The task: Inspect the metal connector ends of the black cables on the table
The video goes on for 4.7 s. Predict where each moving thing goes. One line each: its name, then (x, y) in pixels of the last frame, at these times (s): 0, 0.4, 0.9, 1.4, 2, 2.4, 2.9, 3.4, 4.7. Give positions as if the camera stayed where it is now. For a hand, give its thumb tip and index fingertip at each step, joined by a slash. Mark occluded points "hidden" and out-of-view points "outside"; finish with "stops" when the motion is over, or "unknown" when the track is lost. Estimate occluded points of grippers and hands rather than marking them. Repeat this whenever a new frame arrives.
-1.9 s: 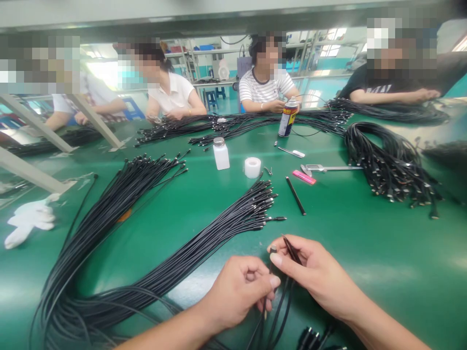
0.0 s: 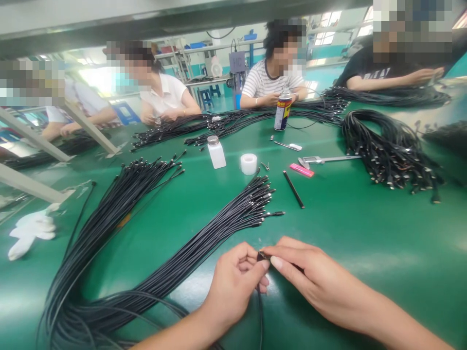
left hand: (271, 261)/(263, 267) (272, 262)/(264, 268) (272, 264)/(265, 270) (271, 266)/(266, 272) (270, 264)/(266, 271) (272, 261)/(265, 266) (272, 260)/(264, 269) (273, 264)/(266, 271) (263, 254)/(269, 267)
right hand: (273, 259)/(269, 278) (277, 262)/(276, 283) (277, 263)/(274, 285) (278, 264)/(276, 286) (280, 263)/(274, 282) (280, 256)/(272, 270) (278, 256)/(262, 258) (275, 258)/(267, 277) (274, 256)/(272, 271)

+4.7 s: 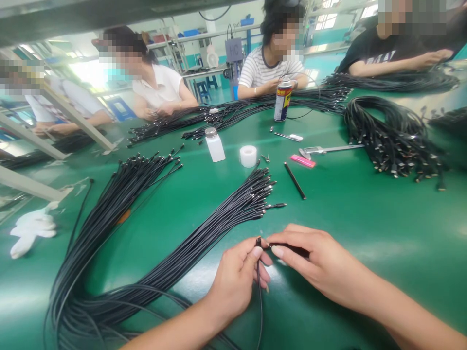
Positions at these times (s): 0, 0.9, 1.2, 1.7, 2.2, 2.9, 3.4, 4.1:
black thread snips: (293, 250) (305, 244) (294, 256) (297, 247) (309, 252) (316, 237) (303, 255) (314, 251)
single black cable: (260, 290) (320, 317) stops
bunch of black cables: hidden hidden hidden (219, 207) (229, 208) (285, 240) (287, 299) (268, 276)
left hand: (264, 246)/(271, 258) (257, 250)/(262, 237) (221, 224)/(215, 216) (212, 214)/(204, 217) (228, 223)/(221, 222) (318, 255)/(307, 258) (318, 289)/(310, 282) (282, 267)/(268, 248)
right hand: (276, 247)/(274, 262) (284, 217)/(276, 219) (268, 230)/(263, 233) (278, 218)/(269, 219) (293, 216)/(270, 212) (299, 208)/(274, 194) (284, 251)/(257, 241) (283, 232)/(273, 239)

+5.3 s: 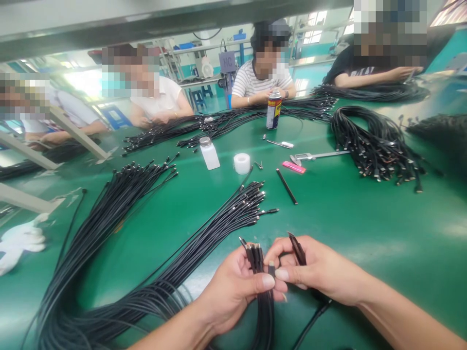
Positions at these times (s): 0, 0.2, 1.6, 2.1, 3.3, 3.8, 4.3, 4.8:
black thread snips: (303, 261) (302, 260) (304, 252) (299, 255) (295, 251) (293, 254) (290, 254) (290, 251)
bunch of black cables: (263, 287) (263, 286) (263, 284) (265, 286) (267, 288) (268, 291) (270, 293) (270, 285)
left hand: (281, 280)/(270, 264) (280, 280)/(272, 270) (276, 266)/(269, 257) (284, 280)/(271, 262) (277, 267)/(268, 264) (283, 281)/(274, 261) (286, 284)/(274, 268) (275, 265)/(271, 262)
right hand: (275, 275)/(269, 269) (275, 280)/(268, 275) (271, 262)/(269, 254) (273, 269)/(268, 263) (269, 263)/(277, 263) (269, 266)/(262, 261) (266, 275)/(279, 270) (276, 267)/(282, 266)

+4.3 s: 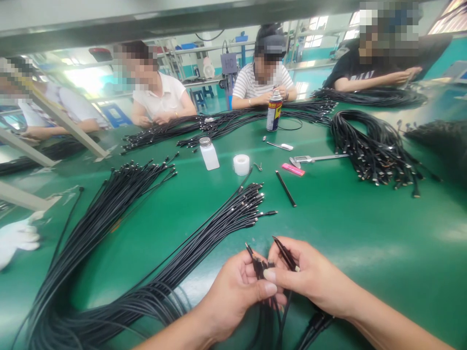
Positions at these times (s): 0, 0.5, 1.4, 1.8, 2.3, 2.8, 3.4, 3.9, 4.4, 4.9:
black thread snips: (288, 257) (288, 254) (318, 286) (301, 280) (296, 267) (294, 268) (295, 262) (304, 261) (299, 260) (296, 262)
bunch of black cables: (268, 297) (267, 288) (260, 287) (261, 296) (266, 301) (267, 302) (270, 302) (276, 293) (273, 302) (275, 301)
left hand: (283, 287)/(271, 271) (273, 268)/(269, 265) (269, 266)/(263, 259) (280, 278)/(263, 268) (288, 295)/(269, 270) (287, 297)/(271, 272) (286, 291)/(269, 275) (274, 273)/(271, 263) (280, 286)/(258, 270) (268, 262)/(263, 259)
right hand: (263, 278)/(277, 273) (274, 270)/(280, 270) (310, 318)/(316, 313) (284, 299)/(282, 299) (276, 280)/(276, 276) (275, 280)/(283, 279) (272, 270)/(269, 264) (269, 267)/(284, 261) (268, 270)/(272, 264) (269, 267)/(269, 265)

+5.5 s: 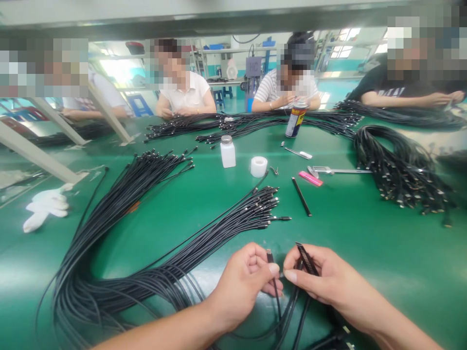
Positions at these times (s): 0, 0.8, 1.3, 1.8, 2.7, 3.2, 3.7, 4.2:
black thread snips: (310, 266) (337, 248) (307, 237) (309, 238) (320, 253) (313, 261) stops
bunch of black cables: hidden hidden hidden (230, 212) (288, 255) (294, 250) (294, 253) (291, 256)
right hand: (284, 272)/(291, 278) (322, 224)/(316, 216) (295, 235)/(287, 230) (295, 230)/(289, 229) (290, 242)/(288, 244) (286, 241)/(293, 240) stops

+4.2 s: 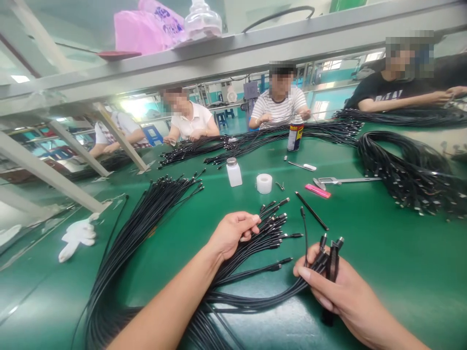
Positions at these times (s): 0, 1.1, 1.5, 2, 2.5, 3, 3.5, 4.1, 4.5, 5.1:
black thread snips: (331, 281) (335, 282) (336, 280) (333, 278) (341, 274) (311, 312) (328, 295) (327, 264) (320, 267) (301, 241)
bunch of black cables: (306, 276) (309, 274) (308, 268) (309, 266) (316, 269) (295, 311) (304, 308) (286, 301) (280, 291) (273, 289)
single black cable: (260, 270) (260, 270) (269, 268) (276, 255) (268, 262) (258, 255) (270, 274) hidden hidden hidden
left hand: (261, 217)/(260, 224) (252, 217)/(256, 213) (277, 276)/(273, 271) (284, 271)/(265, 264) (281, 268)/(273, 271) (287, 259)/(291, 260) (303, 285)/(293, 293) (309, 305)/(307, 314) (301, 293)/(297, 300) (290, 285)/(293, 288)
right hand: (301, 264)/(309, 262) (304, 262)/(309, 260) (304, 259)/(312, 264) (310, 248)/(308, 256) (318, 249)/(313, 255) (291, 344)/(305, 348) (295, 278)/(298, 284) (299, 267)/(293, 246) (300, 263)/(288, 255) (273, 228)/(266, 231)

